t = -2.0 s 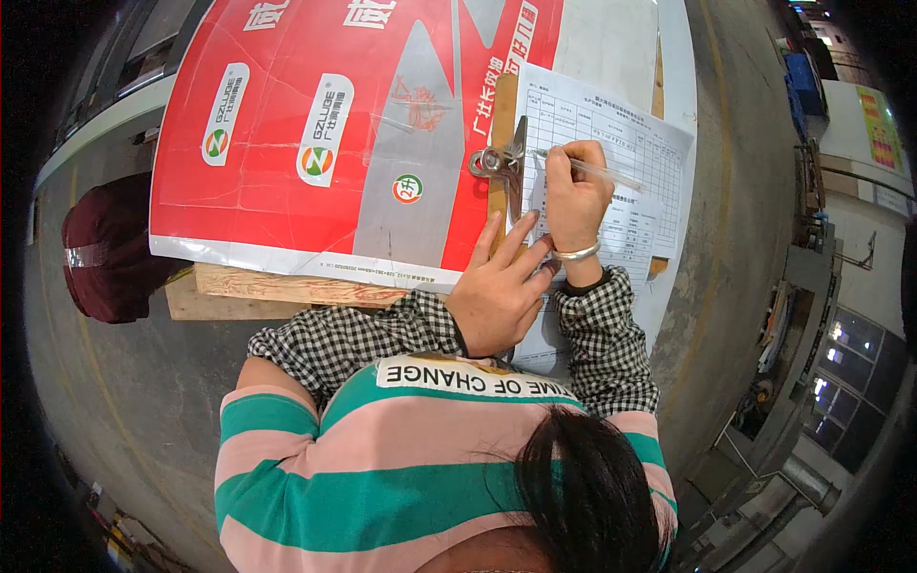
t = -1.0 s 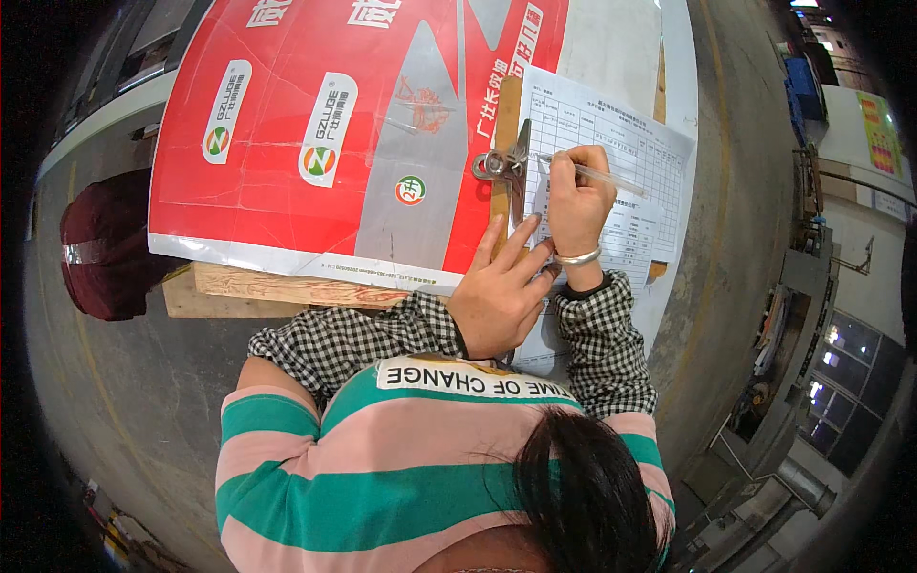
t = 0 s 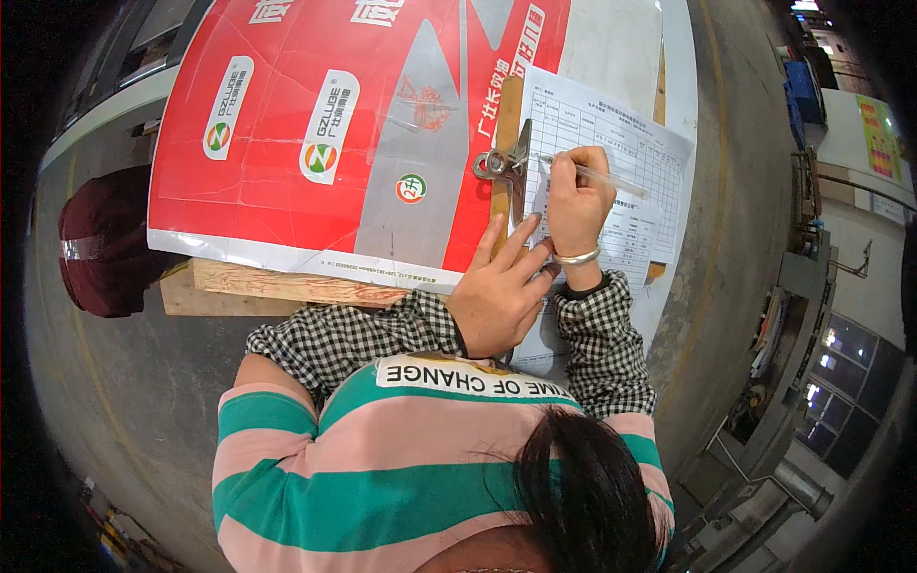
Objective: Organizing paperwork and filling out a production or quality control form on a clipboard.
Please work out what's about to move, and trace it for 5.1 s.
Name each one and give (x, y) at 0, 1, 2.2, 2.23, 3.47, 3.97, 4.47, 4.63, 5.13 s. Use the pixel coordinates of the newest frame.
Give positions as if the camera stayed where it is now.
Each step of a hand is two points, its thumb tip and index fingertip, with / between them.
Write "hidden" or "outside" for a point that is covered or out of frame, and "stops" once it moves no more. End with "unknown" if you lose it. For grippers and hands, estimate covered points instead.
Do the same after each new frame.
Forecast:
right hand: (560, 156)/(562, 167) (577, 155)/(580, 164) (565, 155)/(567, 165) stops

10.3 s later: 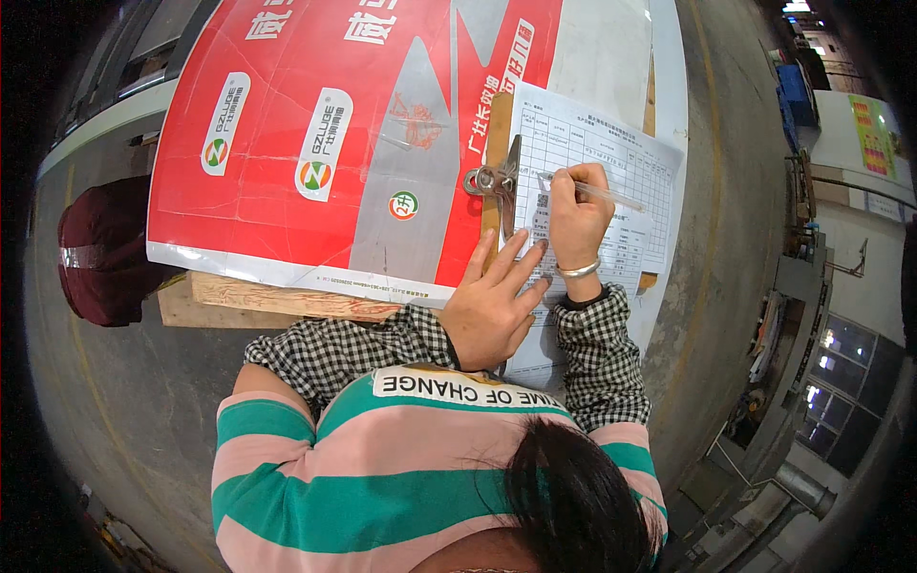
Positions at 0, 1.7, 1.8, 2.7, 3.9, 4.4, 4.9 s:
clear plastic pen: (592, 191) (595, 190) (596, 190) (598, 191) (598, 191) (617, 181) (637, 164)
right hand: (560, 171)/(563, 182) (565, 171)/(567, 184) (565, 171)/(568, 184) (569, 172)/(569, 184) (572, 174)/(570, 184) (594, 165)/(586, 165) (617, 151)/(631, 136)

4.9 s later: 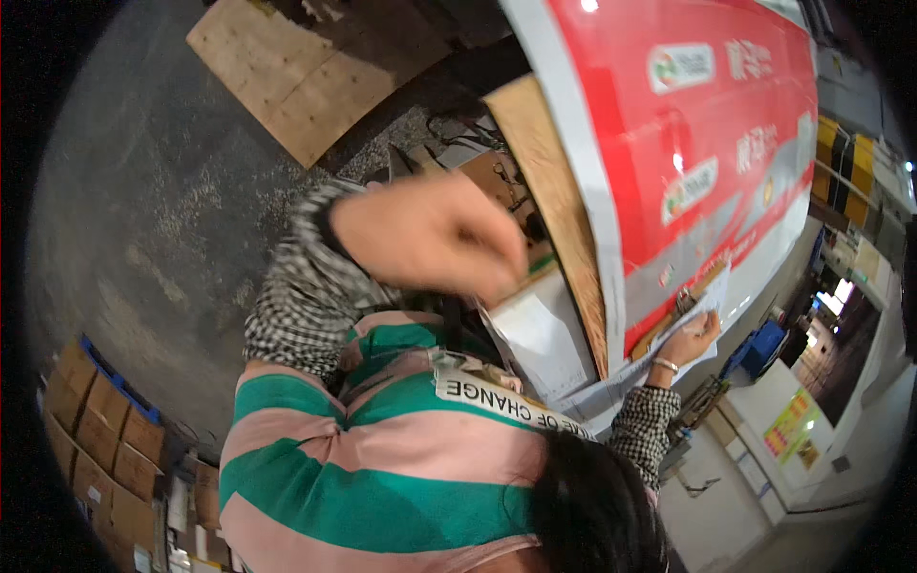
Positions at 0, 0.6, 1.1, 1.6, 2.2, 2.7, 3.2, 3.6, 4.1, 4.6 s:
clear plastic pen: (705, 328) hidden hidden hidden (699, 309) (682, 314) (703, 336) stops
left hand: (508, 287)/(509, 283) (540, 183)/(546, 170) (559, 173)/(555, 168) (389, 136)/(371, 128) (336, 139)/(327, 134) (642, 235)/(668, 206) (635, 368)/(655, 350) (646, 387)/(668, 368) stops
right hand: (705, 314)/(712, 311) (704, 325)/(712, 315) (708, 325)/(715, 312) (708, 298)/(714, 295) (697, 298)/(701, 296) (691, 305)/(697, 297) (717, 327)/(711, 307) (712, 316)/(708, 316) stops

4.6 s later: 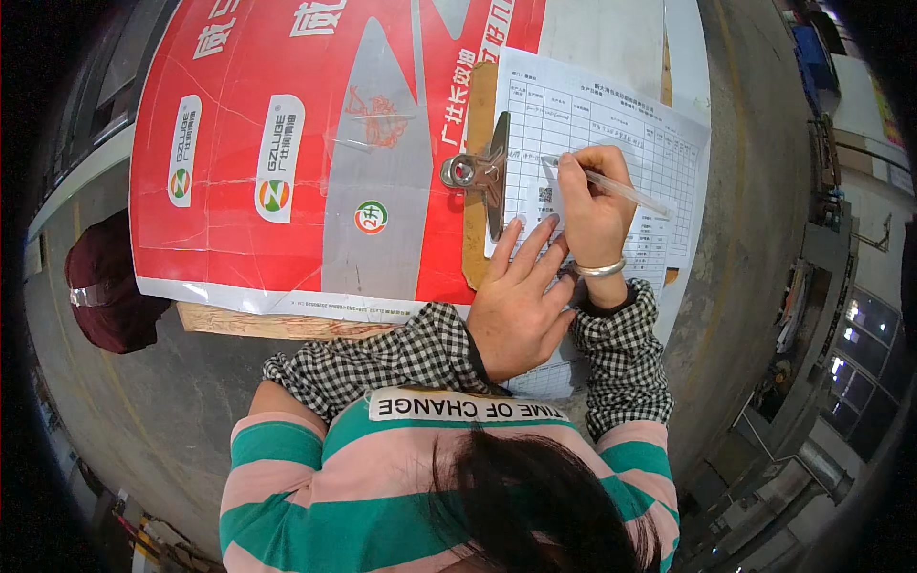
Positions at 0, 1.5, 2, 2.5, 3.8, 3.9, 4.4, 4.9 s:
clear plastic pen: (605, 183) (600, 186) (600, 186) (603, 184) (602, 184) (603, 184) (601, 184) (637, 172)
right hand: (567, 158)/(573, 166) (563, 160)/(571, 170) (563, 159)/(570, 169) (563, 159)/(572, 170) (565, 158)/(571, 169) (567, 158)/(573, 170) (562, 159)/(568, 167) (593, 151)/(598, 161)

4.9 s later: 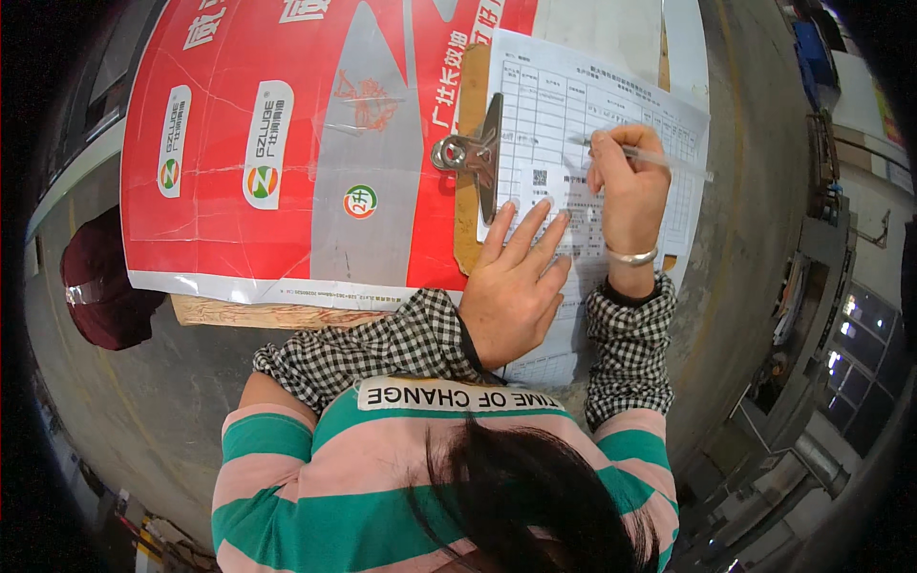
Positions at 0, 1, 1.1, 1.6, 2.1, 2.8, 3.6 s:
clear plastic pen: (645, 156) (631, 160) (634, 160) (625, 169) stops
left hand: (555, 301)/(567, 261) (539, 283)/(563, 244) stops
right hand: (599, 134)/(604, 144) (586, 139)/(591, 142) (587, 138)/(591, 143) (582, 141)/(588, 150) stops

